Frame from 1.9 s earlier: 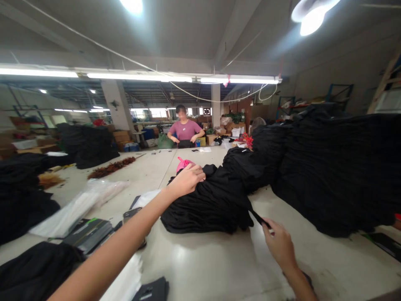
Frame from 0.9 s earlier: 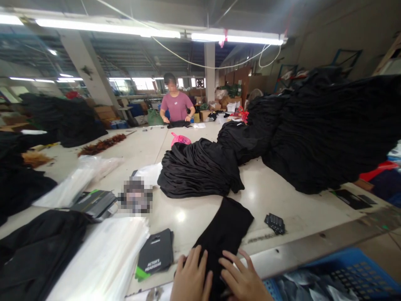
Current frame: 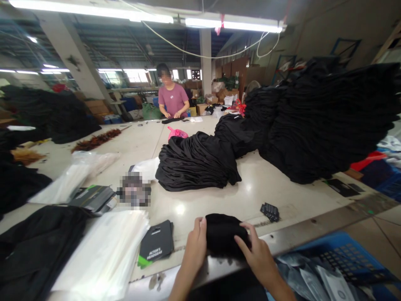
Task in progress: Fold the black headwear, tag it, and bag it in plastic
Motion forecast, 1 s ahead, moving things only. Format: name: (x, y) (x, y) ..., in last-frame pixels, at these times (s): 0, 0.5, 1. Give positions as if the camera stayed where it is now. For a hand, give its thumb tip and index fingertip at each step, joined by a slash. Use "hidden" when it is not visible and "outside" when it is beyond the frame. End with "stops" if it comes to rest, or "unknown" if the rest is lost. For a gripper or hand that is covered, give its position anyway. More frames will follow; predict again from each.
black and green header card: (156, 242) (156, 242) (149, 247)
left hand: (205, 223)/(209, 221) (212, 234)/(217, 218) (155, 257)/(166, 244)

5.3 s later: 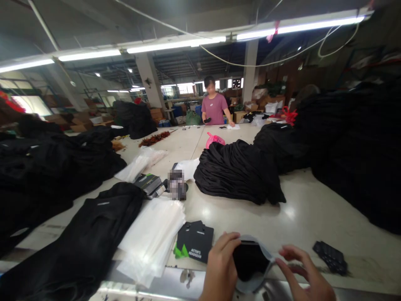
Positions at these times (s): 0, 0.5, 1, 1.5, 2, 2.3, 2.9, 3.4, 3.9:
black fabric headwear: (249, 261) (268, 262) hidden hidden hidden hidden hidden hidden hidden
black fabric headwear: hidden hidden hidden (254, 167) (266, 193) (267, 261) (262, 255) (263, 250) (264, 263)
frosted plastic bag: (253, 264) (266, 266) hidden hidden hidden hidden hidden hidden hidden
left hand: (228, 248)/(245, 243) (276, 263)/(283, 270) (249, 161)/(254, 158) (237, 155)/(242, 155) (239, 204)/(248, 206) (232, 273)/(238, 269) (226, 257)/(238, 244) (245, 268)/(245, 243) (237, 249)/(247, 248)

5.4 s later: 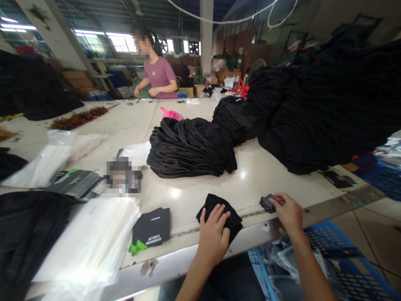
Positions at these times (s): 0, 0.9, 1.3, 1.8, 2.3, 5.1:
black and green header card: hidden (153, 228) (165, 233) (221, 224) (220, 225) hidden
small black tag: (269, 203) (242, 209) (241, 214) (229, 217) (224, 223) hidden
left hand: (223, 229)/(232, 214) (148, 247)/(157, 230) (149, 248)/(159, 241) (210, 229)/(222, 217) (204, 238)/(218, 219) (199, 248)/(211, 234)
right hand: (272, 198)/(274, 197) (245, 212)/(250, 213) (241, 217)/(243, 214) (229, 217)/(233, 208) (225, 217)/(229, 221) unknown

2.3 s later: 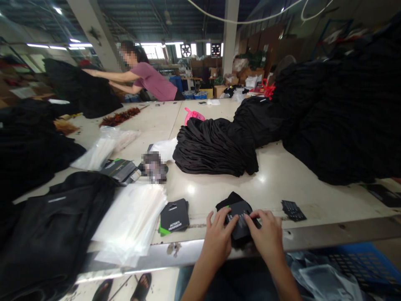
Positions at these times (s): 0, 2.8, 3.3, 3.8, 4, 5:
black fabric headwear: (235, 216) hidden hidden (246, 231) (240, 232) (232, 221)
frosted plastic bag: hidden (232, 210) (234, 210) (237, 209) (230, 210) (233, 219)
left hand: (223, 232)/(237, 216) (222, 237)/(235, 226) (233, 250)/(238, 241) (233, 248)/(227, 243) (215, 237)/(210, 210) (221, 227)/(209, 216)

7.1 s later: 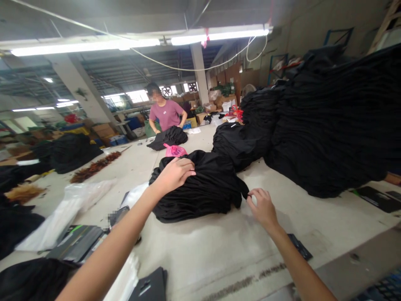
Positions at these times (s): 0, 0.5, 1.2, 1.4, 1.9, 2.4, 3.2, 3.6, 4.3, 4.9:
black fabric headwear: (214, 174) (226, 283) (225, 300) outside outside (230, 285) (223, 294) (223, 294) (225, 290) outside
black and green header card: hidden outside outside outside outside outside outside outside (232, 297) outside
small black tag: hidden hidden (295, 256) (295, 256) (295, 256) (295, 256) (293, 257) (229, 287) (238, 287) outside
left hand: (197, 174)/(195, 175) outside outside outside outside (247, 300)/(243, 269) outside outside outside outside
right hand: (251, 197)/(248, 197) (273, 245)/(271, 242) outside outside outside (264, 253)/(262, 254) (294, 256)/(297, 246) (230, 285)/(237, 271) (232, 284)/(236, 260) outside/(228, 289)

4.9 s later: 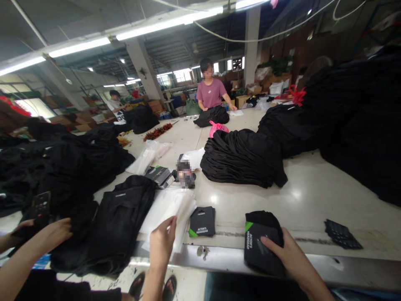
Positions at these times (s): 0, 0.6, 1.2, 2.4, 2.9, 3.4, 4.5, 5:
black fabric headwear: (264, 240) (280, 243) (293, 241) (289, 256) (276, 241) (262, 226) hidden hidden
black and green header card: (262, 247) (275, 244) (288, 243) (287, 258) hidden hidden hidden hidden
small black tag: (268, 244) (279, 253) (288, 250) hidden hidden hidden hidden hidden
frosted plastic bag: (170, 216) (205, 224) (245, 233) (275, 226) (269, 227) (263, 228) hidden hidden
left hand: (178, 220)/(179, 220) (255, 249)/(259, 244) (262, 253)/(267, 251) (281, 262)/(284, 257) unknown
right hand: (262, 236)/(265, 229) (281, 241)/(278, 230) (292, 241)/(290, 232) (286, 237)/(281, 243) unknown

